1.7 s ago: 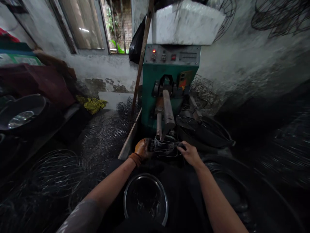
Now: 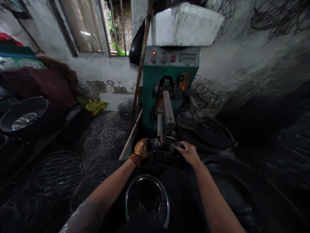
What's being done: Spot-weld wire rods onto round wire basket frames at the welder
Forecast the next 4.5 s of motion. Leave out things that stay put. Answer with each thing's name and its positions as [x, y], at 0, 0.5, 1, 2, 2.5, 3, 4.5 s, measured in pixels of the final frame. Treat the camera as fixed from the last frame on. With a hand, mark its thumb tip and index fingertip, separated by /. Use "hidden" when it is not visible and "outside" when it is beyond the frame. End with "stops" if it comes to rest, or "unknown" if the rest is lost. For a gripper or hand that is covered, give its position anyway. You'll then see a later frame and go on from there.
round wire basket frame: [163, 148] [155, 146] [162, 146] [161, 148] [156, 147] [160, 146] [156, 147]
left hand: [152, 151]/[150, 142] [147, 149]/[145, 140] [149, 151]/[146, 138] [146, 149]/[146, 143] [146, 150]/[144, 143] [150, 152]/[147, 136] [149, 151]/[146, 141]
right hand: [176, 146]/[175, 146] [168, 143]/[166, 143] [177, 145]/[175, 142] [172, 147]/[173, 147] [167, 143]/[167, 144] [175, 143]/[174, 141] [167, 142]/[163, 139]

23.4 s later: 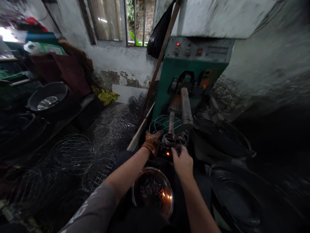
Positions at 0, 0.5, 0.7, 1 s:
right hand: [170, 149]/[169, 149] [148, 198]/[142, 193] [151, 197]/[143, 187] [155, 187]/[150, 183]

